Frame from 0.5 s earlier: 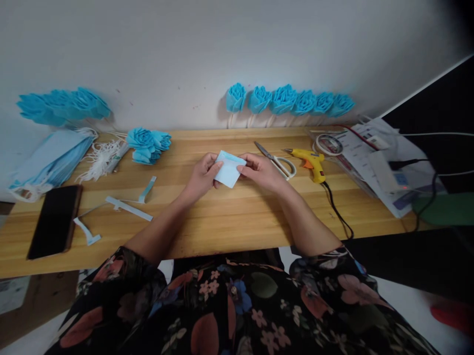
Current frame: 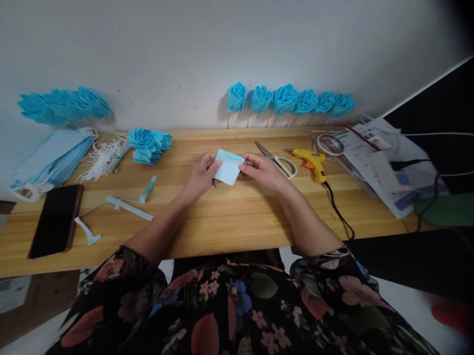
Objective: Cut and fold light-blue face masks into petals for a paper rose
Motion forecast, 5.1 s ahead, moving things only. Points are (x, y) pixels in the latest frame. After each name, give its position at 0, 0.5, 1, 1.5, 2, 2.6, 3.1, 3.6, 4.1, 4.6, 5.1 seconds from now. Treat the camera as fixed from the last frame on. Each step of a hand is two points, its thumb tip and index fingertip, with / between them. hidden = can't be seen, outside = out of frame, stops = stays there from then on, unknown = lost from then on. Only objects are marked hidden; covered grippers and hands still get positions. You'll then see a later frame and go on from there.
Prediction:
left hand: (226, 158)/(220, 162) (229, 163)/(224, 164) (229, 166)/(226, 161) (224, 164)/(224, 158) (223, 164)/(224, 162) (225, 164)/(227, 156) (224, 166)/(226, 159) (222, 165)/(223, 167) (226, 166)/(227, 164) (230, 166)/(222, 166) (234, 172)/(223, 169)
right hand: (236, 167)/(231, 161) (234, 168)/(235, 170) (238, 165)/(236, 161) (241, 167)/(234, 158) (241, 165)/(236, 166) (239, 164)/(234, 150) (241, 164)/(235, 156) (240, 170)/(233, 166) (232, 172)/(231, 174) (231, 169)/(229, 169) (230, 168)/(239, 176)

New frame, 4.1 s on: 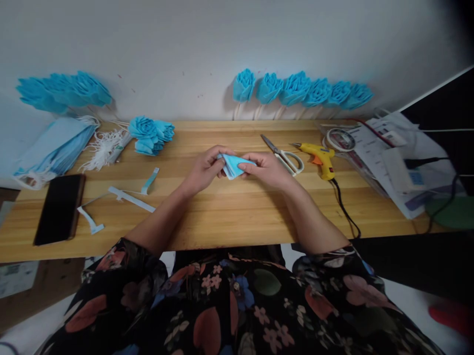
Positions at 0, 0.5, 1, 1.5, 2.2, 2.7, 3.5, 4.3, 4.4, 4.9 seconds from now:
light-blue face mask squares: (234, 166) (232, 159) (233, 163) (232, 160) (231, 166) (232, 156) (239, 167) (230, 159) stops
left hand: (230, 160)/(232, 158) (235, 159)/(226, 160) (239, 165)/(227, 162) (234, 157)/(226, 162) (233, 158)/(223, 165) (237, 163)/(233, 159) (242, 175)/(241, 163) (232, 159)/(229, 158) (230, 156)/(227, 158) (229, 155)/(228, 157)

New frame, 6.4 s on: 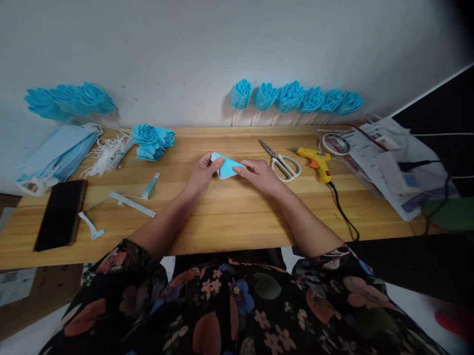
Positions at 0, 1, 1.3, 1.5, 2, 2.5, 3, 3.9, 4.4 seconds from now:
left hand: (226, 157)/(219, 163) (230, 160)/(225, 163) (223, 151)/(225, 161) (224, 152)/(228, 160) (230, 165)/(228, 164) (232, 165)/(226, 158) (223, 161)/(221, 154) (228, 160)/(225, 161) (232, 160)/(228, 167)
right hand: (232, 169)/(235, 176) (234, 168)/(229, 156) (233, 172)/(229, 153) (235, 166)/(231, 157) (238, 166)/(235, 160) (240, 160)/(241, 158) (243, 160)/(239, 154) (244, 159)/(234, 150) (236, 164)/(237, 168)

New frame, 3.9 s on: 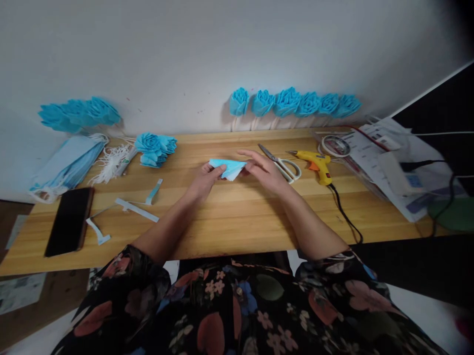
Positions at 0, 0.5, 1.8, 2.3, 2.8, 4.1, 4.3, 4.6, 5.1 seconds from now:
left hand: (228, 165)/(225, 166) (231, 166)/(228, 172) (223, 156)/(228, 162) (232, 170)/(229, 162) (233, 171)/(227, 169) (232, 170)/(229, 168) (234, 171)/(228, 170) (236, 174)/(228, 171) (230, 167)/(225, 170)
right hand: (243, 164)/(234, 155) (236, 169)/(237, 172) (241, 164)/(244, 169) unknown

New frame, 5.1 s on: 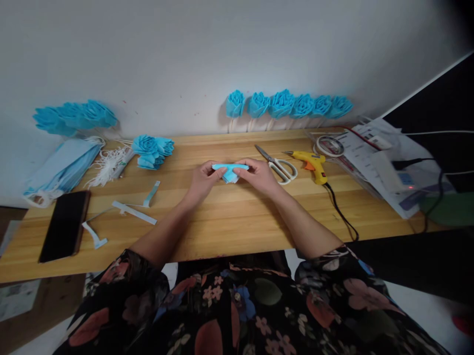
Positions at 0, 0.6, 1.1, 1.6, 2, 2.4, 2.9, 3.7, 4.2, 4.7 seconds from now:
left hand: (228, 168)/(223, 171) (227, 167)/(220, 171) (222, 161)/(222, 167) (222, 162)/(221, 158) (231, 177)/(235, 165) (226, 165)/(229, 163) (225, 167)/(224, 160) (225, 167)/(223, 159) (225, 170)/(220, 154) (233, 180)/(239, 173)
right hand: (233, 169)/(232, 168) (233, 169)/(232, 168) (236, 165)/(236, 163) (237, 164)/(237, 162) (240, 160)/(236, 161) (239, 160)/(237, 163) (235, 165)/(234, 164) (236, 165)/(242, 168) (240, 172)/(245, 175) (244, 170)/(245, 173)

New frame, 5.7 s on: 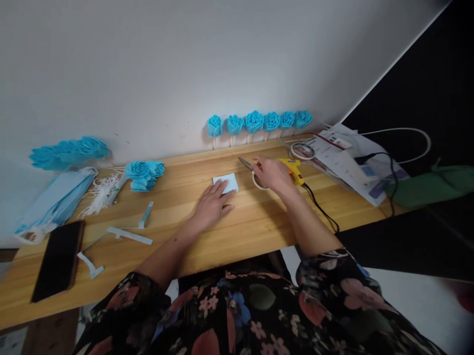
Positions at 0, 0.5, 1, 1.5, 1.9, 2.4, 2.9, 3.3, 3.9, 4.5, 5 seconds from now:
left hand: (231, 206)/(234, 192) (231, 205)/(233, 192) (236, 205)/(238, 191) (237, 206)/(239, 191) (237, 207)/(239, 191) (235, 201)/(238, 193) (234, 202)/(237, 195) (234, 202)/(237, 195) (233, 203)/(237, 194) (217, 185)/(222, 187) (210, 181)/(215, 180)
right hand: (254, 165)/(253, 160) (261, 179)/(259, 170) (245, 172)/(240, 168) (232, 176)/(233, 176) (232, 175)/(233, 178) (232, 178)/(232, 181) (229, 176)/(226, 178) (227, 176)/(223, 178) (229, 170)/(229, 173) (231, 182)/(232, 180) (232, 175)/(232, 178)

